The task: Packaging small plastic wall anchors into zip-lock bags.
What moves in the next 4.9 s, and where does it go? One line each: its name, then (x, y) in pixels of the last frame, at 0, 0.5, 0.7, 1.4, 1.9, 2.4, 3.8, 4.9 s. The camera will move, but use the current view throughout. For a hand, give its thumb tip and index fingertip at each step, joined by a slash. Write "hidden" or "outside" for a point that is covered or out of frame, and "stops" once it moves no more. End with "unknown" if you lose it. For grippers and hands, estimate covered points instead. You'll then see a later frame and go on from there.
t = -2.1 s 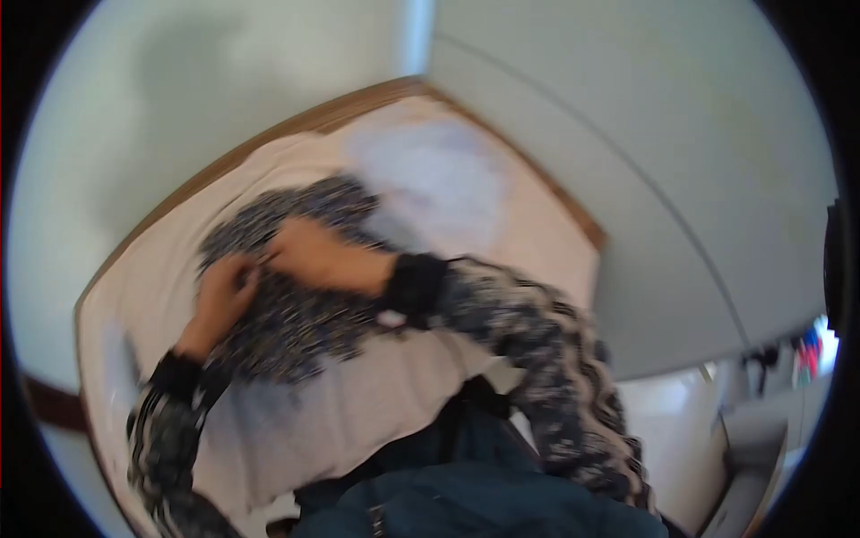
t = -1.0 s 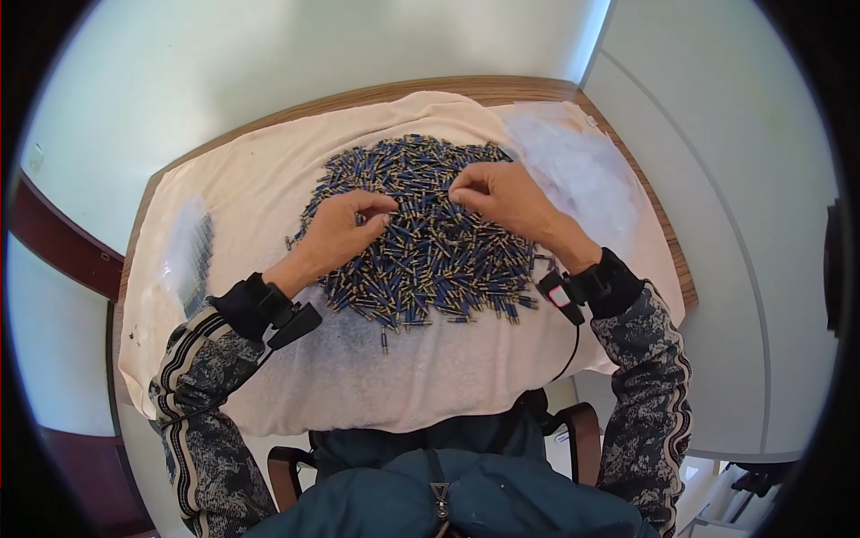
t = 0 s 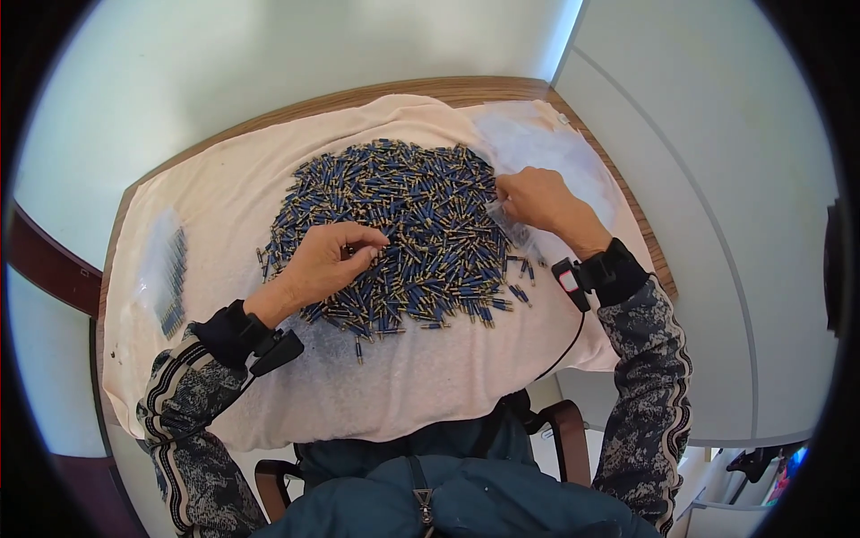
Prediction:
small clear zip-lock bag: (515, 229) (376, 240) (348, 237) (348, 261) (350, 263) (349, 265) (337, 258) (358, 281)
small bunch of blue and gold anchors: hidden hidden hidden hidden hidden hidden (388, 240) (364, 225)
left hand: (371, 250)/(383, 242) (385, 222)/(395, 215) (344, 219)/(358, 220) (338, 241)/(352, 231) (340, 246)/(353, 235) (339, 249)/(353, 237) (326, 240)/(342, 232) (353, 266)/(373, 256)
right hand: (512, 201)/(505, 192) (402, 203)/(406, 198) (424, 212)/(423, 203) (421, 225)/(420, 216) (415, 237)/(421, 233) (418, 247)/(415, 232) (398, 243)/(393, 231) (372, 210)/(363, 202)

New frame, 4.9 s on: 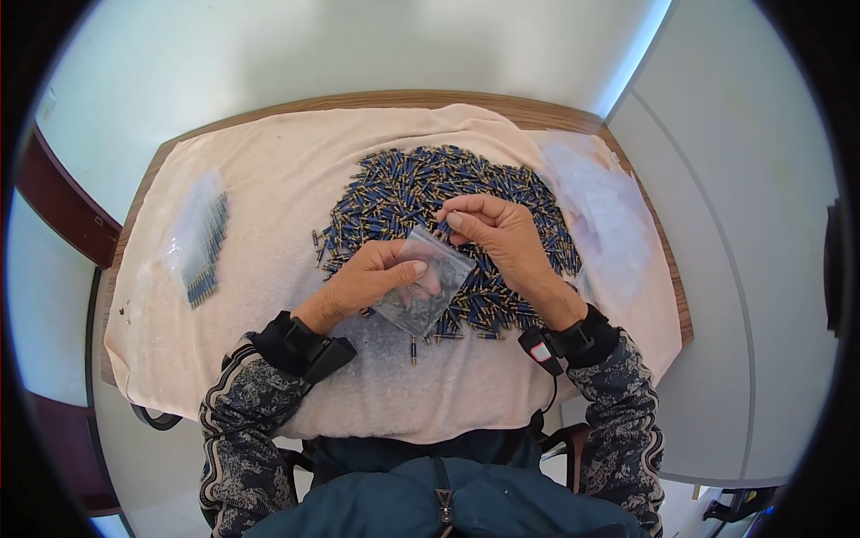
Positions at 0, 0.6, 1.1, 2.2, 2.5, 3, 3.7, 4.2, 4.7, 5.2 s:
small clear zip-lock bag: (423, 282) (419, 292) (421, 298) (425, 306) (425, 308) (432, 310) (433, 298) (422, 269) stops
small bunch of blue and gold anchors: (442, 229) (440, 242) (435, 246) (424, 262) (421, 266) (427, 273) (420, 260) (401, 235) (405, 241) hidden
small bunch of blue and gold anchors: hidden hidden hidden hidden hidden hidden hidden (445, 187) (431, 209) (421, 226)
left hand: (423, 267)/(441, 260) (424, 264)/(437, 276) (430, 275)/(443, 284) (435, 280)/(435, 298) (435, 277)/(434, 299) (438, 283)/(445, 298) (431, 266)/(444, 283) (414, 241)/(429, 251) (419, 247)/(434, 251) (419, 248)/(434, 256)
right hand: (454, 215)/(444, 207) (449, 231)/(441, 227) (443, 237)/(436, 233) (438, 260)/(429, 248) (437, 261)/(431, 250) (481, 201)/(483, 196) (426, 202)/(426, 197) (452, 194)/(445, 187) (437, 198)/(429, 191) (430, 219)/(424, 212)

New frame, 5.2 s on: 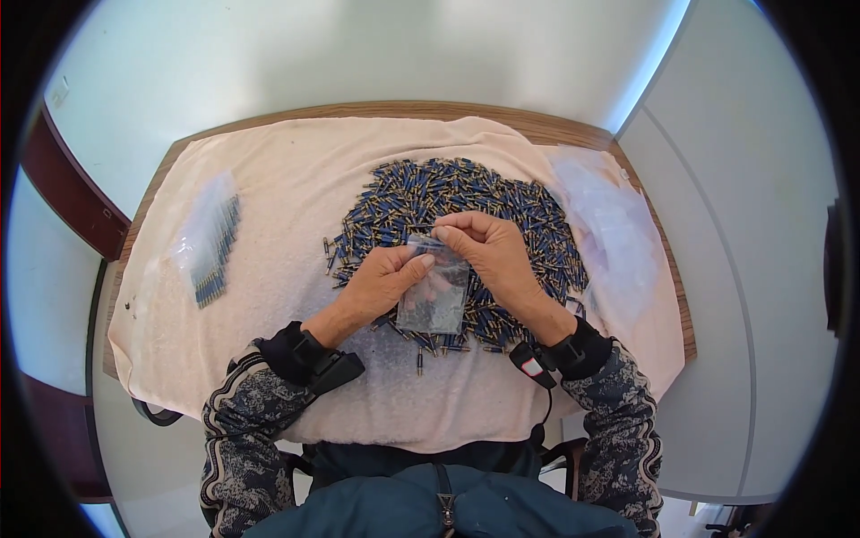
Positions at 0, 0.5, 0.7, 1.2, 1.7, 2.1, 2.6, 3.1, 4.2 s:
small clear zip-lock bag: (434, 285) (425, 284) (416, 275) (417, 276) (415, 275) (423, 285) (433, 294) (438, 301) (422, 297)
small bunch of blue and gold anchors: (434, 238) (421, 245) (404, 245) (406, 245) (407, 245) hidden hidden hidden hidden
small bunch of blue and gold anchors: hidden hidden hidden hidden (509, 233) (511, 243) (461, 249) (450, 255) (427, 263)
left hand: (431, 260)/(445, 268) (419, 255)/(433, 265) (413, 247)/(427, 257) (413, 247)/(424, 255) (412, 247)/(424, 256) (420, 254)/(433, 263) (432, 267)/(444, 274) (438, 275)/(451, 281) (429, 274)/(438, 274)
right hand: (443, 231)/(437, 224) (433, 232)/(430, 231) (471, 208)/(470, 203) (466, 217)/(470, 204) (517, 243)/(505, 227) (518, 251)/(503, 229) (478, 250)/(464, 243) (468, 260)/(454, 244) (444, 249)/(434, 235)

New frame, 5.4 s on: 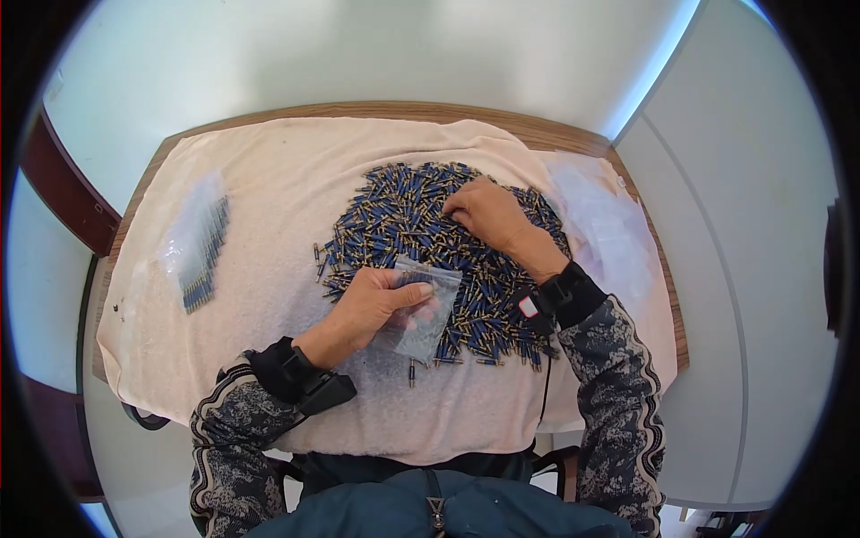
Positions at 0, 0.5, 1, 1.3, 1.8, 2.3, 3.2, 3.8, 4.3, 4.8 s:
small clear zip-lock bag: (418, 308) (419, 309) (421, 307) (422, 308) (419, 308) (419, 311) (423, 324) (426, 331) stops
small bunch of blue and gold anchors: hidden (447, 215) (456, 236) (445, 248) (439, 271) (442, 285) (450, 306) (453, 318) stops
left hand: (427, 286)/(433, 290) (428, 286)/(434, 290) (428, 285)/(433, 290) (429, 286)/(434, 291) (428, 287)/(434, 289) (428, 290)/(437, 288) (439, 318)/(447, 307) (441, 328)/(448, 315) (442, 323)/(448, 316) unknown
right hand: (456, 215)/(451, 208) (458, 217)/(449, 211) (458, 240)/(444, 224) (454, 245)/(441, 230) (446, 261)/(434, 256) (452, 276)/(439, 256) (464, 297)/(446, 287) (466, 307)/(453, 299) (469, 310)/(453, 300) (471, 312)/(461, 307)

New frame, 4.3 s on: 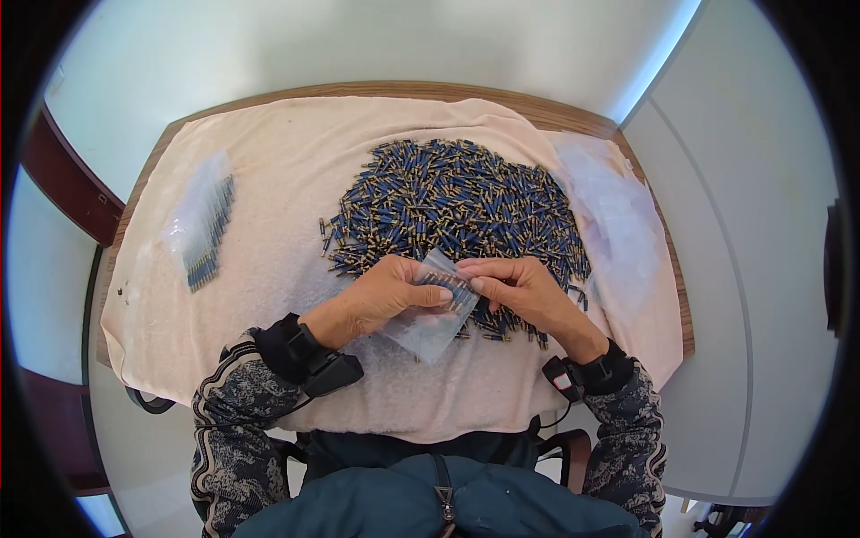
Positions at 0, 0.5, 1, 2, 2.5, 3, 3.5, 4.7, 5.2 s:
small clear zip-lock bag: (433, 307) (430, 307) (434, 312) (456, 318) (462, 318) (467, 317) (463, 315) stops
small bunch of blue and gold anchors: (461, 293) (460, 295) (464, 301) (479, 308) (486, 307) (492, 307) (485, 309) hidden hidden
right hand: (476, 284)/(460, 274) (479, 286)/(468, 281) (470, 284)/(464, 287) (482, 280)/(484, 289) (486, 278)/(490, 282) (493, 275)/(499, 278) (494, 277)/(490, 275) (503, 284)/(503, 278) (493, 292)/(487, 286)

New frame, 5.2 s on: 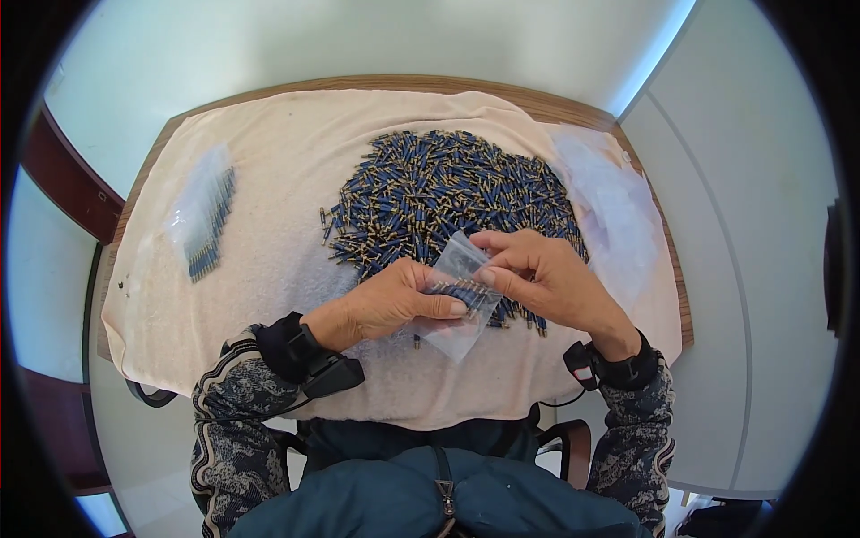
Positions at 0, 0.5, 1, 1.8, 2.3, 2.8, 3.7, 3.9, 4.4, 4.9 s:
small clear zip-lock bag: (457, 296) (456, 297) (457, 300) (474, 288) (456, 278) (395, 223) (194, 233) stops
left hand: (463, 310)/(474, 300) (460, 308)/(470, 302) (461, 317)/(475, 300) (456, 307)/(472, 298) (453, 296)/(463, 288) (401, 242)/(409, 239) (185, 233)/(155, 215) (340, 252)/(336, 200) (459, 226)/(463, 196) (482, 190)/(487, 161)
right hand: (490, 277)/(485, 272) (478, 278)/(463, 277) (494, 281)/(493, 276) (519, 283)/(514, 286) (485, 267)/(483, 263) (515, 247)/(502, 231) (499, 258)/(492, 233) (490, 271)/(495, 219) (486, 261)/(495, 217) (497, 253)/(501, 226)

